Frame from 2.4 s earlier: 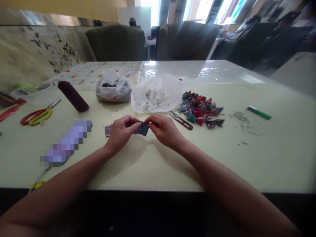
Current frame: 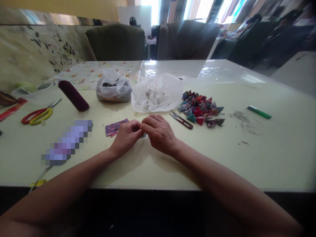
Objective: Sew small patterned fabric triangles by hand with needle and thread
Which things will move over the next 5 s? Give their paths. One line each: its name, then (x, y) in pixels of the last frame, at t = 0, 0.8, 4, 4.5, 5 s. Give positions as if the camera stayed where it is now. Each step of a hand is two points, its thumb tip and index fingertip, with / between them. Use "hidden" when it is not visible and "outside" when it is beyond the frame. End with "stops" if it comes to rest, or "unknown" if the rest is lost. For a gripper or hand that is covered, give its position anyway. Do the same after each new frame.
blue patterned fabric piece: (142, 132) (131, 120) (131, 116) (146, 129) (145, 130)
sewing needle with thread: (141, 126) (220, 78) (170, 127) (147, 124) (146, 123)
left hand: (145, 129)/(142, 134) (131, 115)/(129, 117) (128, 113)/(128, 114) (144, 123)/(143, 123) (146, 125)/(145, 125)
right hand: (145, 127)/(141, 133) (210, 81)/(212, 81) (163, 120)/(161, 128) (146, 125)/(150, 130) (148, 124)/(150, 130)

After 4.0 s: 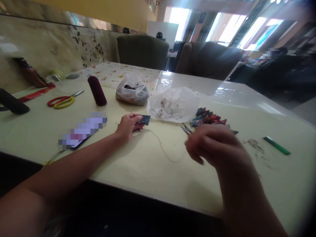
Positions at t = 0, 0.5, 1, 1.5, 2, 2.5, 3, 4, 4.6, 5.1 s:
blue patterned fabric piece: (145, 120) (158, 136) (158, 136) (158, 135) (158, 135) (157, 136) (156, 134) (154, 138) (153, 135) (156, 136)
sewing needle with thread: (188, 140) (161, 132) (160, 130) (152, 127) (151, 126) (151, 125) (154, 129) (156, 132) (160, 130) (157, 129)
left hand: (143, 116)/(142, 117) (158, 130)/(156, 129) (160, 132)/(159, 132) (154, 122)/(150, 125) (152, 120)/(147, 123) (154, 122)/(150, 126) (157, 130)/(153, 132) (157, 134)/(155, 136) (158, 133)/(154, 135) (157, 131)/(153, 133)
right hand: (184, 132)/(177, 139) (160, 131)/(162, 137) (162, 131)/(162, 137) (163, 130)/(163, 137) (163, 130)/(162, 137) (162, 131)/(162, 138) (162, 130)/(161, 132) (159, 135)/(158, 138) (164, 131)/(163, 135) (161, 129)/(160, 132)

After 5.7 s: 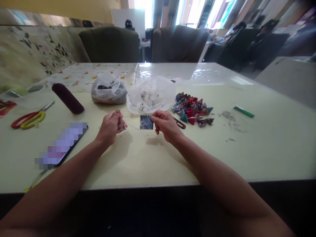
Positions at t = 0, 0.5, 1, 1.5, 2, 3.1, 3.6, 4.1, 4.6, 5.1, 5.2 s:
blue patterned fabric piece: (147, 122) (150, 119) (166, 106) (161, 106) (125, 93) (94, 106) (111, 116) (123, 123) (133, 128) (135, 128) (137, 128)
sewing needle with thread: (120, 116) (123, 116) (129, 118) (167, 103) (166, 103) (124, 135) (180, 139) (227, 137) (164, 112) (140, 124) (141, 124)
left hand: (122, 110)/(119, 118) (120, 108)/(124, 116) (131, 117)/(130, 122) (133, 105)/(130, 101) (120, 89)/(116, 90) (86, 98)/(86, 100) unknown
right hand: (150, 117)/(153, 121) (154, 115)/(156, 118) (168, 100)/(174, 105) (167, 101)/(168, 104) (168, 100)/(166, 104) (125, 135)/(127, 135) (181, 141)/(180, 142) (246, 143)/(245, 142) (164, 114)/(166, 116) (139, 125)/(142, 128) (142, 123)/(143, 127)

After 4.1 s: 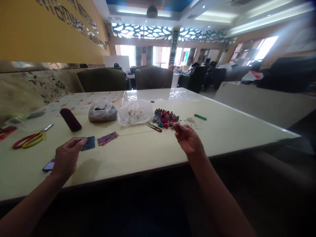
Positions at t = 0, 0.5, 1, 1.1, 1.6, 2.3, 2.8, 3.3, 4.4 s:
blue patterned fabric piece: (117, 128) (123, 133) (125, 134) (126, 133) (126, 136) (126, 136) (127, 136) (127, 136) (127, 139)
sewing needle with thread: (174, 126) (142, 119) (128, 130) (129, 130) (130, 133) stops
right hand: (180, 127)/(183, 128) (142, 120)/(143, 121) (128, 131)/(130, 134) (129, 130)/(131, 133) (131, 133)/(131, 135) (131, 135)/(128, 135) (131, 134)/(128, 135) stops

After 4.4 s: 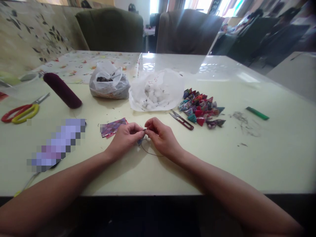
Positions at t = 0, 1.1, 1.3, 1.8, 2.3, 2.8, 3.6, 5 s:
blue patterned fabric piece: (141, 138) (133, 128) (133, 128) (136, 129) (141, 133) stops
sewing needle with thread: (145, 130) (252, 69) (254, 72) (238, 81) (149, 128) stops
left hand: (146, 132)/(143, 136) (137, 122)/(132, 124) (136, 122)/(132, 124) (139, 123)/(135, 125) (144, 127)/(140, 128) (144, 129)/(143, 129) stops
right hand: (147, 131)/(147, 130) (243, 69)/(243, 79) (245, 71)/(247, 78) (224, 83)/(221, 87) (152, 128)/(154, 133) (150, 129)/(150, 133) stops

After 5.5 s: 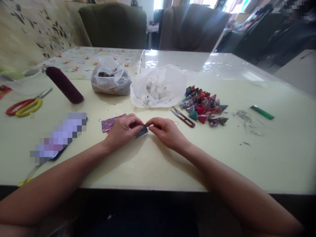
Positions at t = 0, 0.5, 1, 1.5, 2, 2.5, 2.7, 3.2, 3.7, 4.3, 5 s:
blue patterned fabric piece: (141, 131) (142, 129) (142, 131) (140, 134) (141, 136) (141, 135) (142, 135) (142, 136) (145, 137) (141, 134) (132, 123)
sewing needle with thread: (147, 126) (148, 124) (148, 124) (148, 127) (148, 128) (147, 127) (146, 127) (145, 127) (143, 130) (138, 130) (253, 73)
left hand: (144, 126)/(144, 128) (145, 125)/(143, 126) (146, 125)/(144, 126) (145, 128)/(144, 129) (146, 129)/(144, 130) (146, 129)/(144, 130) (146, 128)/(144, 130) (146, 130)/(144, 130) (147, 131)/(145, 133) (144, 130)/(142, 131) (135, 117)/(132, 119)
right hand: (151, 127)/(145, 128) (152, 126)/(147, 127) (151, 126)/(150, 128) (151, 128)/(147, 130) (151, 130)/(149, 131) (148, 130)/(149, 131) (146, 128)/(148, 132) (145, 129)/(146, 127) (146, 129)/(144, 134) (147, 130)/(142, 136) (235, 75)/(249, 76)

